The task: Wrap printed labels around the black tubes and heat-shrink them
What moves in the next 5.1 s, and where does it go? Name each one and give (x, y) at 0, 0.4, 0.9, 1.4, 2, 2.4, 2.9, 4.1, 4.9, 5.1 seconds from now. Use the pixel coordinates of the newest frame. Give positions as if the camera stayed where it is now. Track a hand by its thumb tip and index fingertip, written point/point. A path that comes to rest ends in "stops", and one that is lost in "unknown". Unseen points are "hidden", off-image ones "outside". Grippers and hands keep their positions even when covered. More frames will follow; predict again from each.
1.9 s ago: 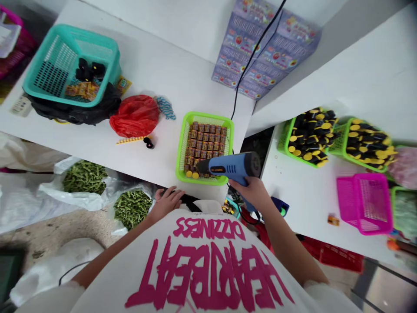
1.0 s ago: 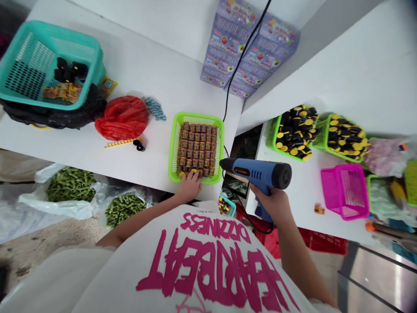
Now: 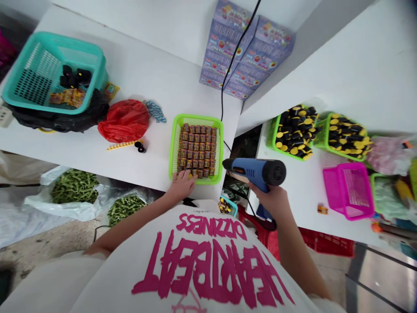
blue heat gun: (257, 171) (237, 176) (240, 175) (242, 178) (250, 177) (257, 181) (242, 178) (242, 183) (240, 181) (245, 172)
left hand: (192, 182)/(195, 176) (170, 184)/(168, 173) (183, 175)/(186, 171) (185, 192)/(192, 189) (187, 173)/(192, 170) (200, 185)/(202, 181) (172, 172)/(171, 163) (178, 172)/(179, 172) (180, 176)/(183, 171) (188, 165)/(190, 158)
right hand: (251, 184)/(256, 190) (235, 190)/(238, 194) (237, 187)/(241, 190) (238, 191)/(242, 193) (246, 190)/(250, 192) (250, 193)/(253, 197) (242, 191)/(246, 194) (243, 196)/(246, 198) (241, 193)/(243, 196) (240, 185)/(244, 185)

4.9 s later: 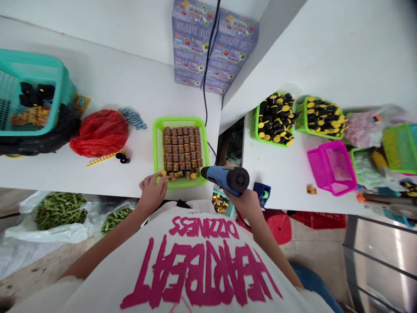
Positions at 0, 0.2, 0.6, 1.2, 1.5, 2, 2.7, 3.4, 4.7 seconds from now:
blue heat gun: (226, 178) (229, 168) (208, 160) (193, 161) (220, 165) (233, 162) (208, 169) (235, 168) hidden
left hand: (166, 182)/(169, 177) (174, 169)/(175, 162) (175, 193)/(177, 189) (130, 187)/(131, 176) (154, 172)/(159, 166) (191, 192)/(193, 191) (141, 185)/(150, 181) (190, 188)/(194, 186) (195, 167)/(198, 161)
right hand: (228, 190)/(231, 192) (226, 183)/(230, 181) (208, 174)/(213, 171) (197, 173)/(201, 172) (220, 178)/(225, 177) (227, 177)/(234, 176) (212, 183)/(216, 180) (230, 181)/(237, 179) unknown

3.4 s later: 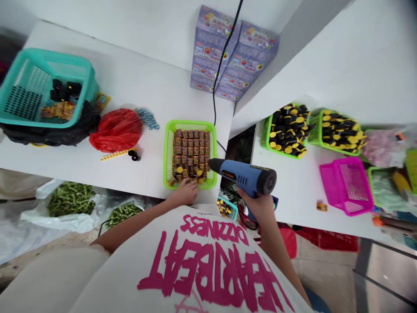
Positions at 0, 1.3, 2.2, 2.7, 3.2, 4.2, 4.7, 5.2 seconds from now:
blue heat gun: (244, 176) hidden (234, 175) (250, 175) (202, 161) (258, 168) (219, 163) (235, 168)
left hand: (196, 192)/(200, 190) (202, 171)/(206, 165) (168, 165)/(173, 163) (189, 169)/(188, 164) (152, 175)/(156, 167) (206, 170)/(203, 163) (188, 189)/(194, 184) (174, 160)/(180, 158)

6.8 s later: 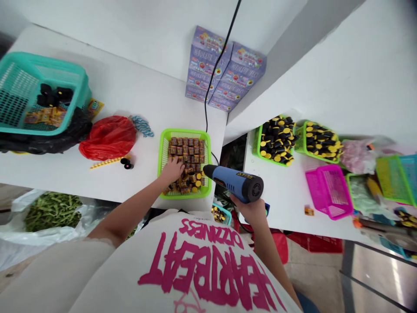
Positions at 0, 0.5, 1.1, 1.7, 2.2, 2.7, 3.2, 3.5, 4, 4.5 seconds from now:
blue heat gun: (235, 183) (196, 163) (199, 169) (218, 175) (249, 170) (221, 168) (231, 172) (257, 175) (218, 171) (227, 178)
left hand: (184, 166)/(183, 165) (133, 172)/(142, 175) (132, 165)/(142, 169) (134, 153)/(145, 158) unknown
right hand: (233, 196)/(236, 193) (196, 176)/(200, 177) (201, 183)/(203, 182) (217, 187)/(219, 188) (239, 181)/(244, 184) (217, 179)/(219, 179) (227, 185)/(232, 186) (245, 186)/(249, 191) (217, 184)/(220, 184) (225, 192)/(227, 190)

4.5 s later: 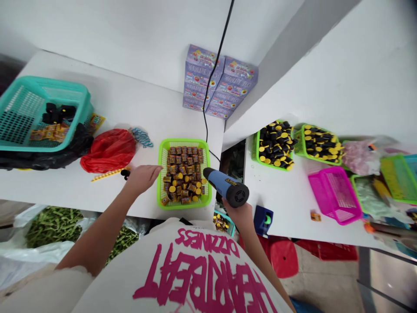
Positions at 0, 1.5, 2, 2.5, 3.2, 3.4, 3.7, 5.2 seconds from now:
blue heat gun: (226, 186) (238, 173) (227, 169) (219, 167) (240, 187) (252, 189) hidden (190, 154)
left hand: (159, 169)/(161, 169) (183, 161)/(184, 156) (186, 189)/(190, 187) (139, 172)/(147, 166) (183, 151)/(189, 148) (199, 158)/(202, 154) (199, 178)/(197, 180) (149, 187)/(150, 178)
right hand: (225, 200)/(227, 199) (231, 187)/(234, 192) (223, 182)/(225, 187) (219, 180)/(221, 182) (237, 201)/(240, 199) (248, 203)/(253, 204) unknown

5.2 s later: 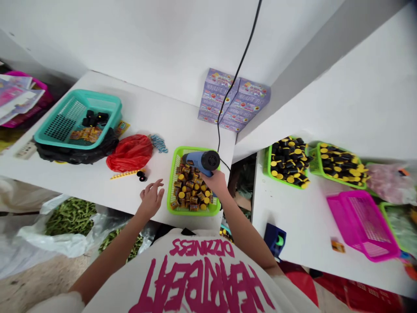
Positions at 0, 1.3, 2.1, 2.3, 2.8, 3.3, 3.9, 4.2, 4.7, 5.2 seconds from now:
blue heat gun: (203, 162) (249, 181) (224, 161) (234, 169) (261, 187) (240, 173) (233, 176) (243, 187) (269, 194) (242, 197)
left hand: (162, 189)/(163, 181) (206, 182)/(209, 175) (168, 183)/(167, 175) (171, 178)/(169, 170) (214, 168)/(214, 166) (171, 181)/(175, 180) (160, 185)/(164, 182) (161, 187)/(165, 185) (160, 203)/(161, 199) (166, 211)/(167, 207)
right hand: (203, 174)/(206, 175) (246, 194)/(249, 197) (224, 172)/(225, 171) (235, 182)/(237, 181) (252, 198)/(255, 206) (236, 185)/(239, 189) (231, 189)/(233, 194) (242, 202)/(243, 202) (266, 211)/(271, 198) (258, 214)/(252, 199)

